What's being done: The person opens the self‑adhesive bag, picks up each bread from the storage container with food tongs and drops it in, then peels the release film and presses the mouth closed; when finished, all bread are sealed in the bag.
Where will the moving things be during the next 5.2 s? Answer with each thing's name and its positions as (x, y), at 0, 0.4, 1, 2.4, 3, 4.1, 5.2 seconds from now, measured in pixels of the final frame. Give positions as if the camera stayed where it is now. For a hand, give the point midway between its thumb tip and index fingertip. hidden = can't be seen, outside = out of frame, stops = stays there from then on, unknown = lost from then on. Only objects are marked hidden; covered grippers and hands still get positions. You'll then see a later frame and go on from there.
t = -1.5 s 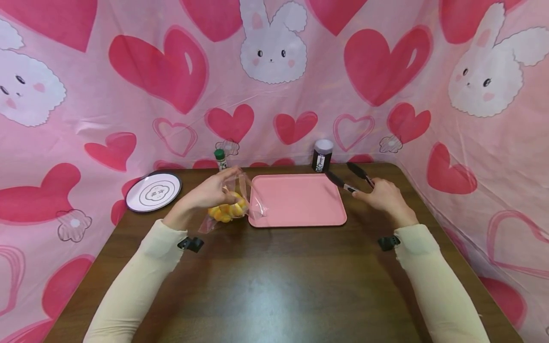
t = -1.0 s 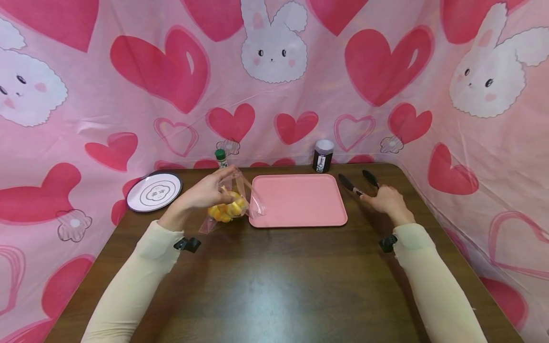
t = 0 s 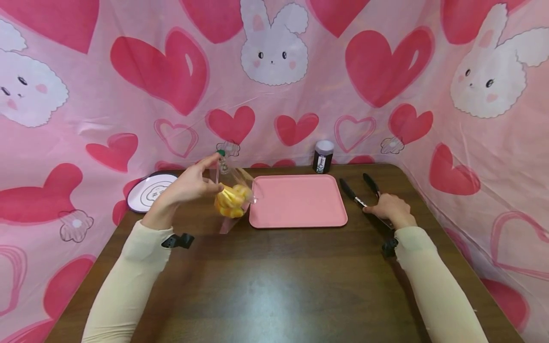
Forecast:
clear plastic bag of bread: (232, 198) (233, 199) (242, 201) (254, 203) (274, 210) (290, 208) (286, 199)
left hand: (219, 171) (222, 168) (233, 169) (248, 173) (250, 172) (256, 184) (245, 163)
right hand: (375, 209) (364, 191) (309, 206) (266, 202) (287, 187) (305, 176) (328, 165)

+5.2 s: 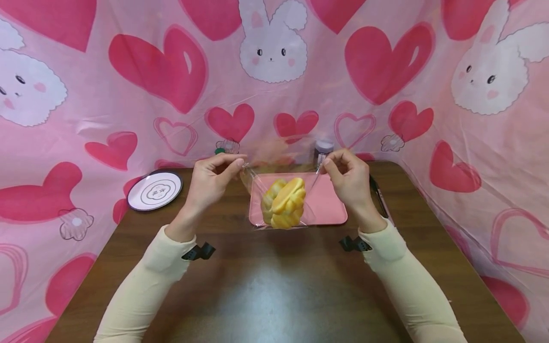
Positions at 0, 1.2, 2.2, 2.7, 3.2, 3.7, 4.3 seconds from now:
clear plastic bag of bread: (284, 196) (264, 209) (268, 221) (269, 221) (269, 221) (269, 224) (272, 226)
left hand: (243, 160) (259, 164) (269, 180) (271, 183) (272, 181) (273, 183) (274, 185)
right hand: (326, 162) (318, 169) (273, 180) stops

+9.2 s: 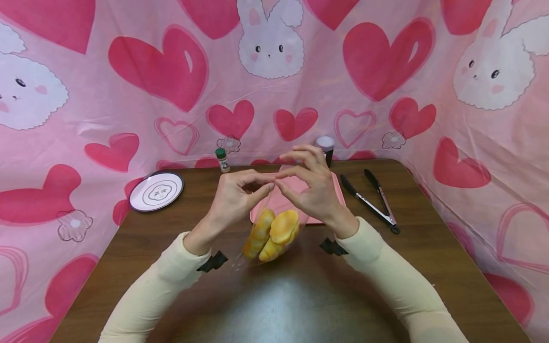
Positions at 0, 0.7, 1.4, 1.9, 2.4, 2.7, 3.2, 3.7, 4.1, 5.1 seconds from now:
clear plastic bag of bread: (271, 226) (269, 224) (265, 212) (261, 212) (255, 205) (250, 206) (251, 205) (241, 207) (223, 207) (234, 212)
thin clear release film strip: hidden hidden (298, 149) (313, 147) (328, 142) (340, 144) (351, 147) (357, 155) (365, 170) (373, 214)
left hand: (274, 184) (273, 181) (256, 167) (244, 166) (229, 161) (224, 161) (222, 159) (217, 157) stops
right hand: (277, 179) (281, 173) (310, 152) (333, 143) (361, 138) (373, 139) (384, 140) (398, 142) (401, 150) (390, 194)

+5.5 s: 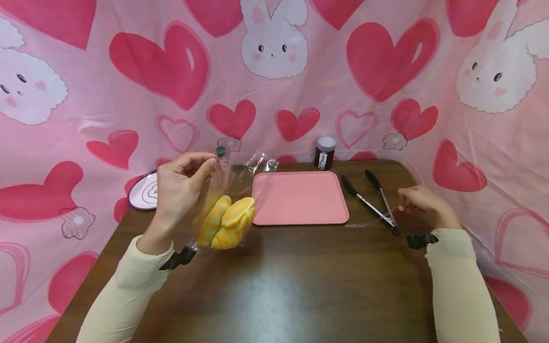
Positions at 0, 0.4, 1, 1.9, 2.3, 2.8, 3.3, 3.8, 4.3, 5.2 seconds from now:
clear plastic bag of bread: (229, 213) (229, 211) (228, 212) (235, 212) (235, 214) (240, 216) (244, 215) (277, 199) (298, 202) (281, 200)
left hand: (214, 159) (213, 160) (213, 160) (218, 161) (220, 163) (225, 167) (228, 169) (227, 168) (243, 180) (233, 170)
right hand: (403, 201) (398, 196) (407, 201) (387, 180) (345, 181) (293, 189) (286, 185) (300, 170) (307, 163) (313, 161)

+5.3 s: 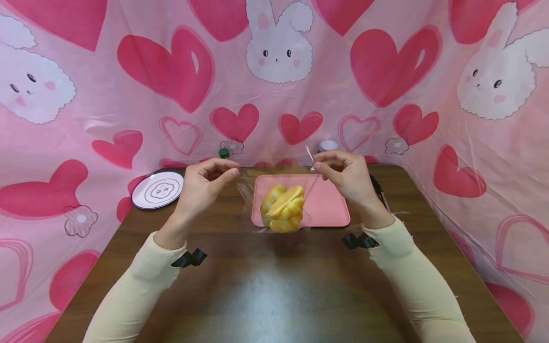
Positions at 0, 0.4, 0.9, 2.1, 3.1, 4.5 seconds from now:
clear plastic bag of bread: (282, 201) (280, 203) (279, 202) (280, 207) (278, 202) (296, 216)
left hand: (236, 169) (236, 169) (230, 165) (223, 176) (226, 177) (270, 188)
right hand: (315, 163) (316, 166) (321, 164) (328, 172) (326, 174) (308, 179)

